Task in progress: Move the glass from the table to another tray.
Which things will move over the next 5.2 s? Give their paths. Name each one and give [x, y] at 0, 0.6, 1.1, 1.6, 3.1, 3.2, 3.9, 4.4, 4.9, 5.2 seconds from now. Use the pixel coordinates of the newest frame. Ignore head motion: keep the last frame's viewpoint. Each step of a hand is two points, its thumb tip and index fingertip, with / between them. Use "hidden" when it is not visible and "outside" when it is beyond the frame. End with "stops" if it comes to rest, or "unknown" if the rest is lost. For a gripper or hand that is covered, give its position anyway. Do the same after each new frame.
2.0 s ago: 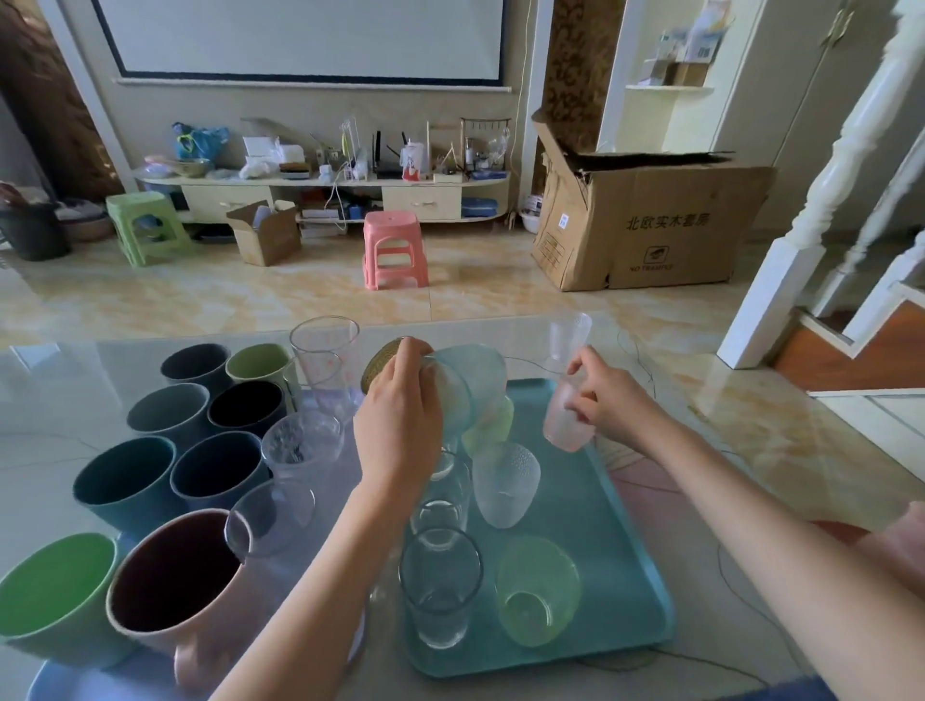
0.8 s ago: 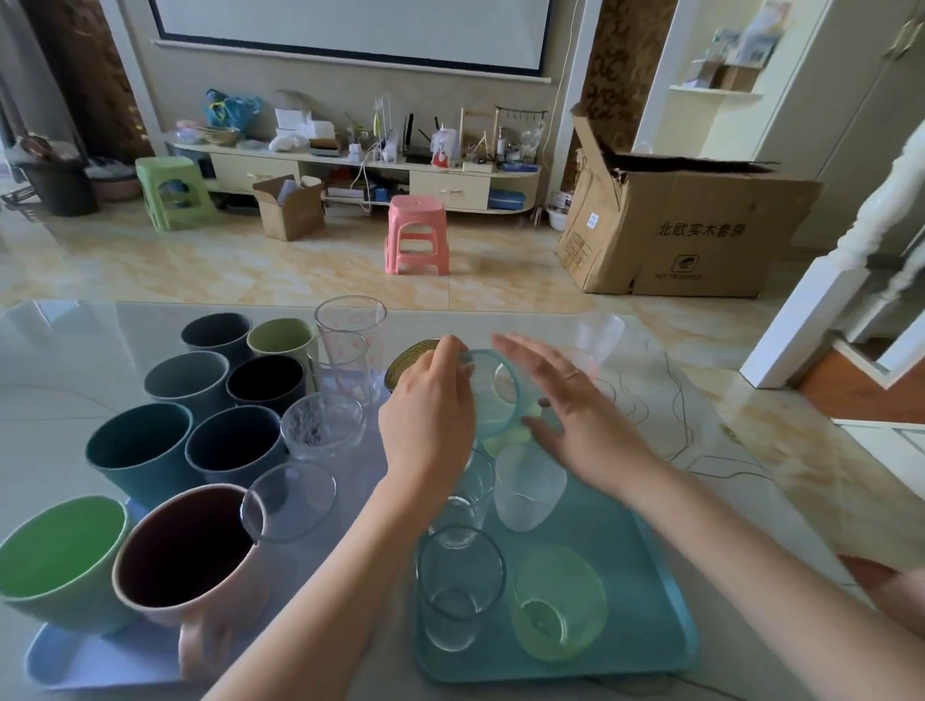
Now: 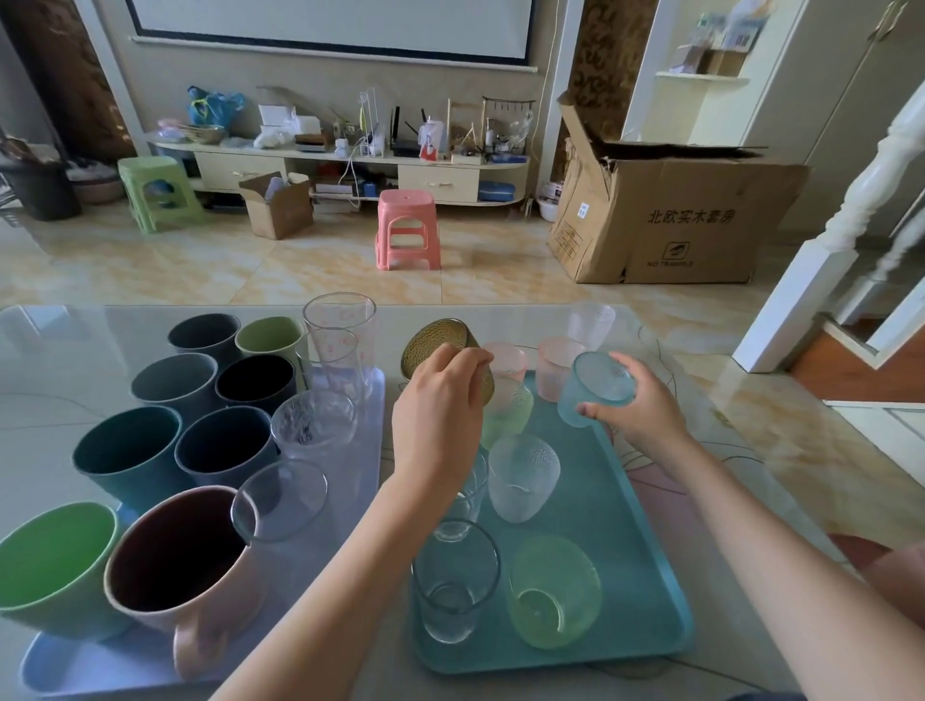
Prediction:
blue textured glass cup: [596, 389] [570, 409] stops
olive textured glass cup: [441, 356] [447, 356] [485, 358] [613, 369] [592, 466] stops
frosted white glass cup: [590, 324] [590, 324] [590, 324] [590, 324] [590, 324] [590, 324] [596, 313] [682, 423] [631, 577] [636, 580]
left hand: [474, 359]/[484, 350] [480, 366]/[490, 355] [522, 380]/[517, 363] [503, 430]/[516, 418] [492, 386]/[535, 390] [527, 346]/[563, 350] [576, 321]/[591, 304] [724, 421]/[680, 397] [663, 575]/[623, 560] [668, 600]/[632, 576]
right hand: [577, 407]/[607, 354] [558, 425]/[587, 372] [534, 416]/[514, 337] [625, 406]/[637, 385] [657, 381]/[639, 370] [651, 355]/[630, 338] [609, 321]/[601, 329] [712, 432]/[704, 432] [650, 591]/[665, 590] [653, 602]/[639, 600]

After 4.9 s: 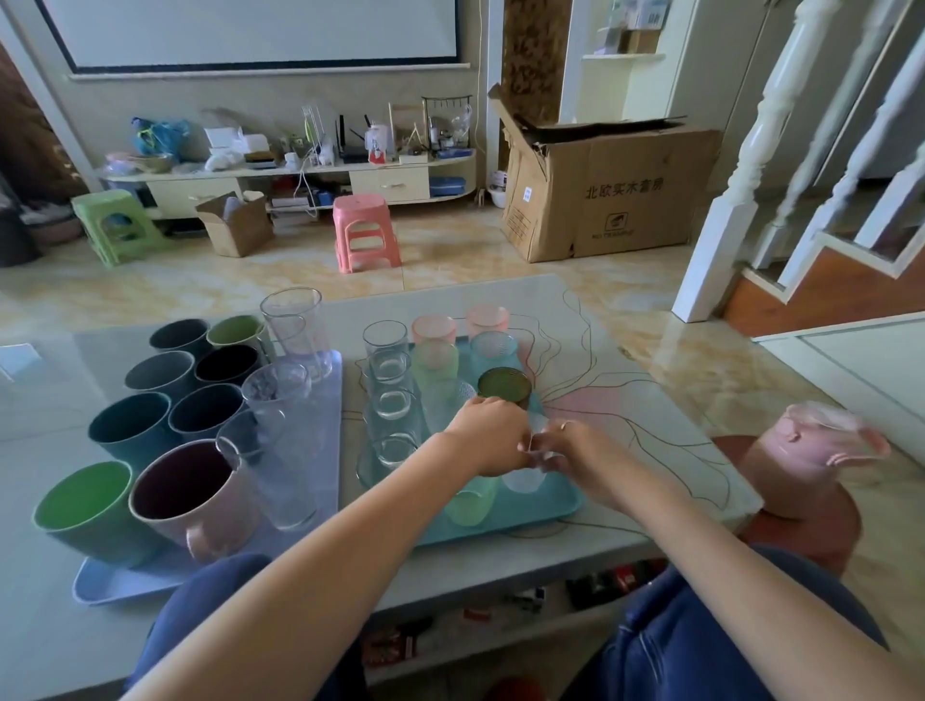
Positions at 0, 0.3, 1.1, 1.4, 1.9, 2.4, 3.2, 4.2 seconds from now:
frosted white glass cup: [526, 463] [530, 464] [532, 465] [530, 468] [549, 442] stops
green textured glass cup: [471, 502] [471, 502] [471, 502] [471, 502] [468, 470] [483, 459] stops
tall clear glass tumbler: [387, 465] [387, 465] [387, 465] [387, 465] [399, 480] [405, 470] stops
teal plastic tray: [460, 431] [460, 431] [460, 431] [460, 431] [460, 431] [460, 431] [471, 425] [478, 414]
left hand: [544, 454]/[522, 453] [548, 470]/[528, 462] [412, 416]/[426, 402] [360, 439]/[367, 415] [363, 456]/[387, 448] [351, 432]/[361, 448] [371, 492]/[372, 487] [345, 346]/[357, 336]
right hand: [538, 469]/[551, 467] [541, 475]/[532, 477] [581, 458]/[545, 466] [518, 475]/[505, 453] [475, 486]/[472, 468] [569, 404]/[563, 407] [573, 454]/[576, 456] [541, 307]/[529, 315]

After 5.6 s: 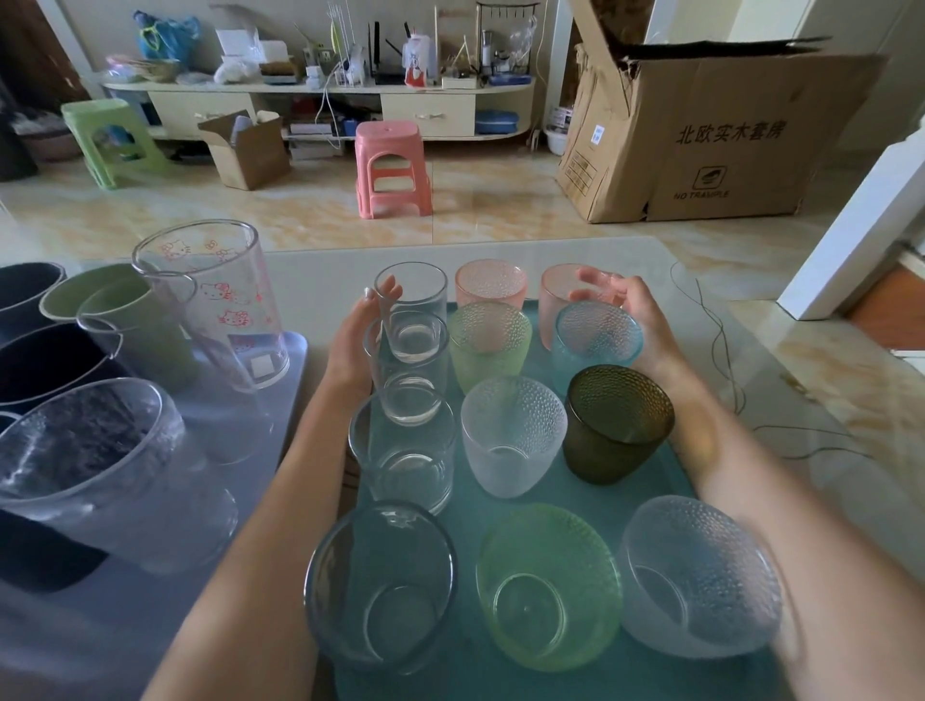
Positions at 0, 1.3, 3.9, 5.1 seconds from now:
clear glass tumbler: [405, 454] [405, 454] [405, 454] [416, 436]
left hand: [374, 302]/[395, 287] [373, 302]/[392, 289] [371, 304]/[392, 291] [363, 403]/[392, 392]
right hand: [609, 274]/[574, 275] [661, 276]/[622, 291] [640, 309]/[575, 308] [674, 410]/[633, 389]

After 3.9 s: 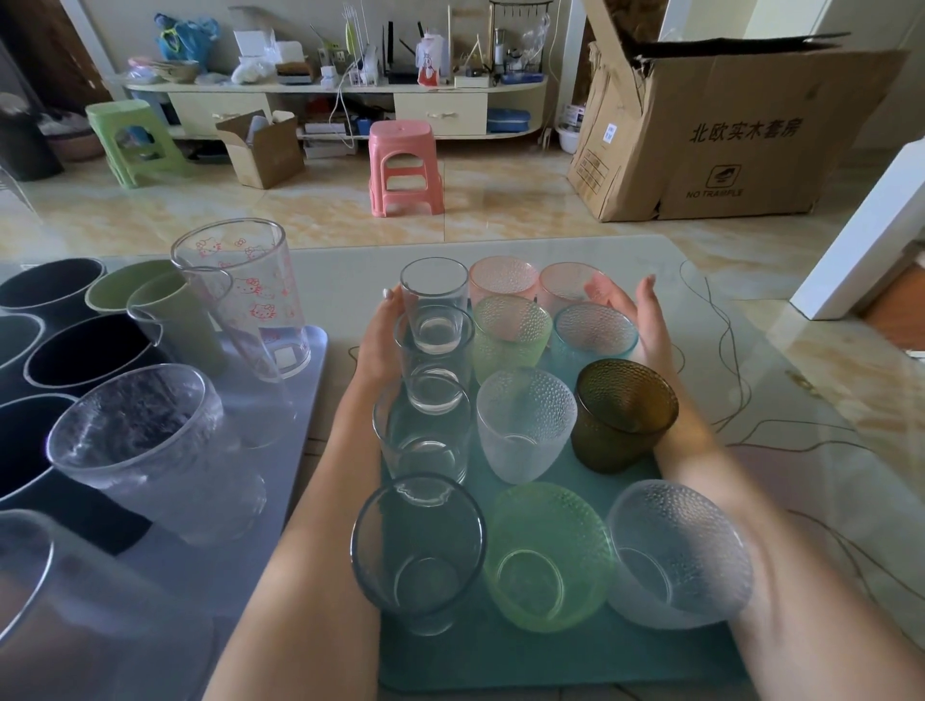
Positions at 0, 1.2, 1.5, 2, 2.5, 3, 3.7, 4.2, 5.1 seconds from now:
frosted white glass cup: [676, 555] [676, 555] [676, 555] [676, 555] [650, 529] [691, 550] [691, 550] [652, 513] [653, 507]
green textured glass cup: [548, 556] [548, 556] [548, 556] [548, 556] [548, 556] [535, 559] [532, 532] [540, 525] [540, 525]
tall clear glass tumbler: [419, 554] [419, 554] [419, 554] [419, 554] [424, 553] [424, 533] [429, 519] [428, 513] [439, 509]
left hand: [388, 298]/[408, 286] [384, 390]/[411, 380] [384, 392]/[407, 381] [368, 398]/[363, 411] [366, 505]/[423, 488] [352, 503]/[413, 481] [365, 496]/[409, 479] [376, 485]/[378, 494] [344, 364]/[366, 368]
right hand: [647, 303]/[585, 303] [680, 400]/[640, 380] [673, 387]/[638, 369] [697, 438]/[677, 424] [690, 469]/[691, 505] [543, 649]/[538, 558] [527, 596]/[542, 549] [681, 492]/[689, 500] [546, 292]/[551, 301]

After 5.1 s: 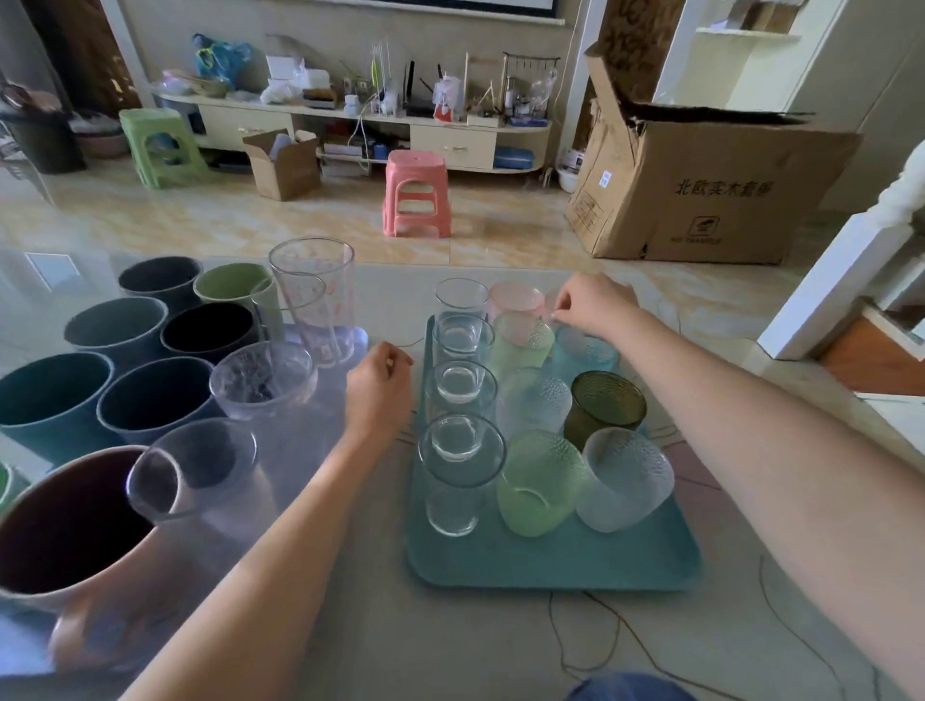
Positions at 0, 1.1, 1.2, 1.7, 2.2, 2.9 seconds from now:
left hand: [394, 356]/[408, 361] [408, 371]/[418, 387] [408, 372]/[419, 388] [410, 374]/[420, 386] [408, 390]/[420, 384] [467, 418]/[465, 388]
right hand: [550, 313]/[554, 321] [537, 299]/[543, 299] [533, 317]/[555, 320] [539, 338]/[558, 328] [647, 347]/[635, 349] [644, 454]/[652, 417]

